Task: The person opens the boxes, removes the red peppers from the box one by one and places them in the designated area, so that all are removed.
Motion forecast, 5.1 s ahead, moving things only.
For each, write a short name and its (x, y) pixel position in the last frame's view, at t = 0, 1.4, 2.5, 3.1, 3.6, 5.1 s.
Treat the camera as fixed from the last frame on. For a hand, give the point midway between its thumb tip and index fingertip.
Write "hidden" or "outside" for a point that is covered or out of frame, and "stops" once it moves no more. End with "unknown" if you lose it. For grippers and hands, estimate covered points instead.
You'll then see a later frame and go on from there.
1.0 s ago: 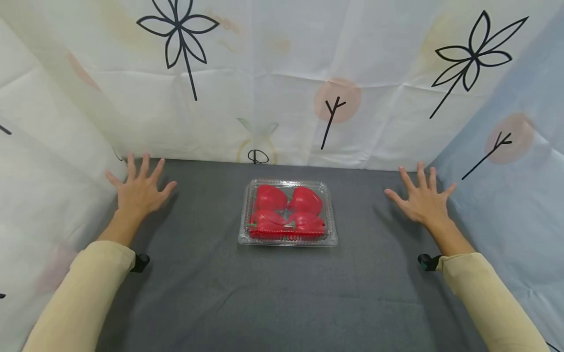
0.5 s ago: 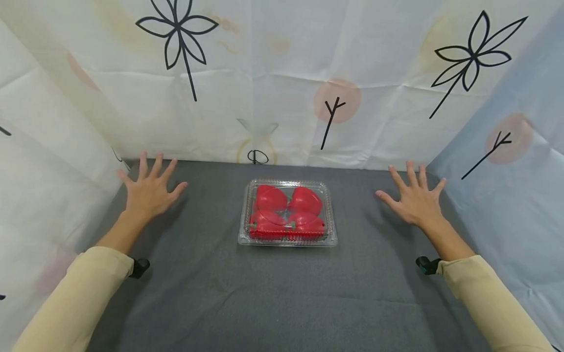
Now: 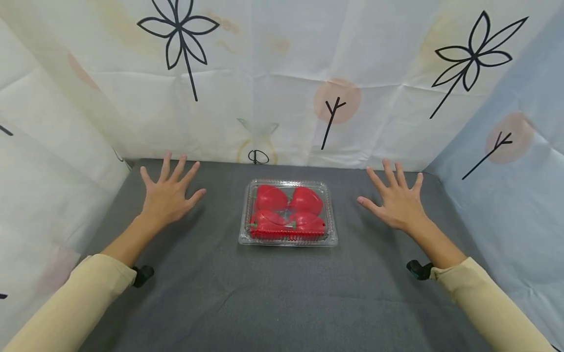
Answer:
left hand: (198, 177) (234, 213) (239, 220) (239, 221) (239, 227) (240, 226)
right hand: (364, 183) (303, 228) (273, 249) (266, 250) (259, 246) (257, 244)

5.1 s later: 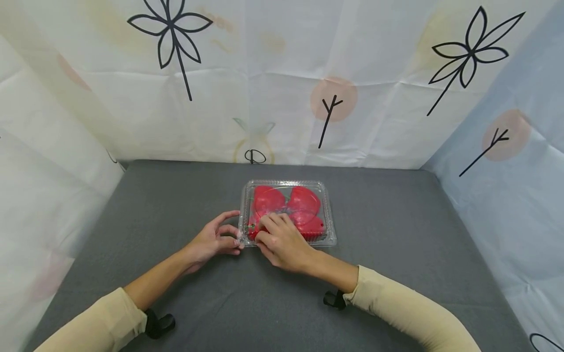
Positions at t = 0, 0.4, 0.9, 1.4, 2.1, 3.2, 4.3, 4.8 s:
right hand: (254, 246) (257, 246) (256, 242) (256, 241) (279, 231) (308, 223) (315, 223) (316, 224)

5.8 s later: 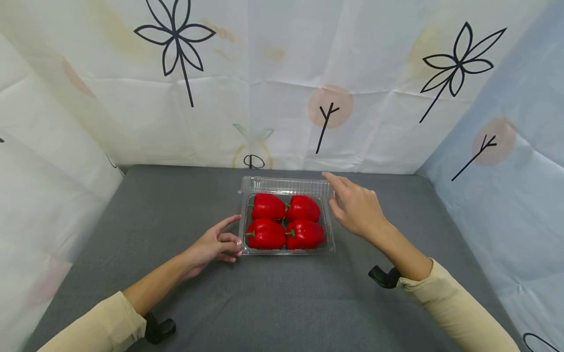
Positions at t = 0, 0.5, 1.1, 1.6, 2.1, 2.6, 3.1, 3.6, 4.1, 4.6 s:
clear plastic clamshell box: (286, 219) (287, 223) (288, 225) (288, 231) (290, 236) stops
left hand: (238, 231) (238, 236) (239, 240) (241, 245) stops
right hand: (327, 185) (334, 160) (327, 157) (324, 165) (324, 177) (322, 188) (327, 189) (330, 203) (317, 232) (311, 248)

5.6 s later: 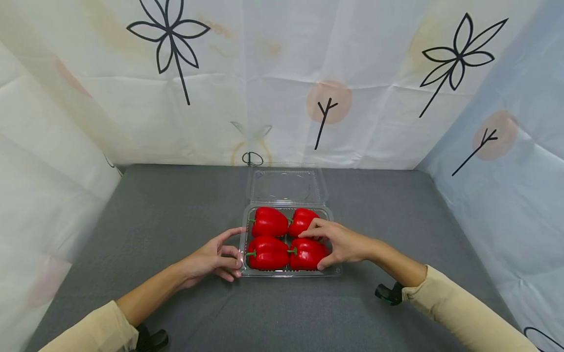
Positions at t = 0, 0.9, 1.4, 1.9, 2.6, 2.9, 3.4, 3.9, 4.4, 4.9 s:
red bell pepper: (308, 253) (308, 254) (308, 254) (307, 252) (309, 253) (310, 253) (311, 254) (312, 252) (318, 244) (343, 212)
right hand: (305, 255) (305, 255) (306, 254) (312, 253) (305, 254) (306, 255) (308, 254) (311, 251) (320, 240) (344, 208)

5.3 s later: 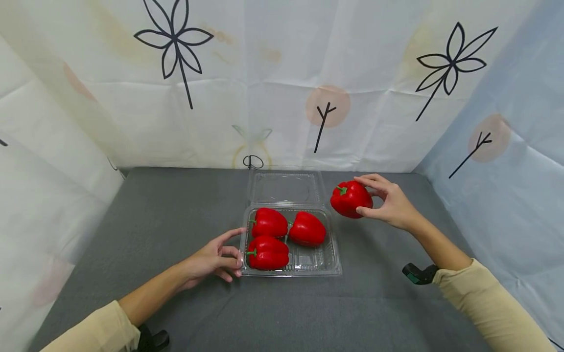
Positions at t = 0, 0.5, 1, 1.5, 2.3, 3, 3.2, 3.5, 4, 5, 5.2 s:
red bell pepper: (352, 199) (366, 190) (379, 193) (384, 199) stops
right hand: (356, 195) (373, 185) (384, 186) (390, 192) (388, 186) (342, 194) (328, 206) (314, 219) (305, 229) (304, 228) (308, 225)

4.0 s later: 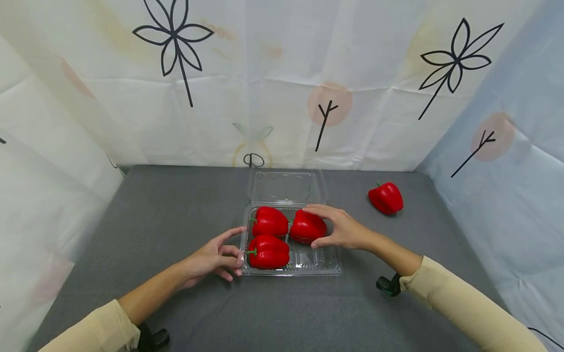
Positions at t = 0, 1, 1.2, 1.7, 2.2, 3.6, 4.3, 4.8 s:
red bell pepper: (308, 228) (308, 228) (311, 225) (327, 208) (353, 198) (353, 207) stops
right hand: (306, 229) (305, 227) (309, 224) (329, 206) (356, 197) (343, 203) (297, 230) (277, 251)

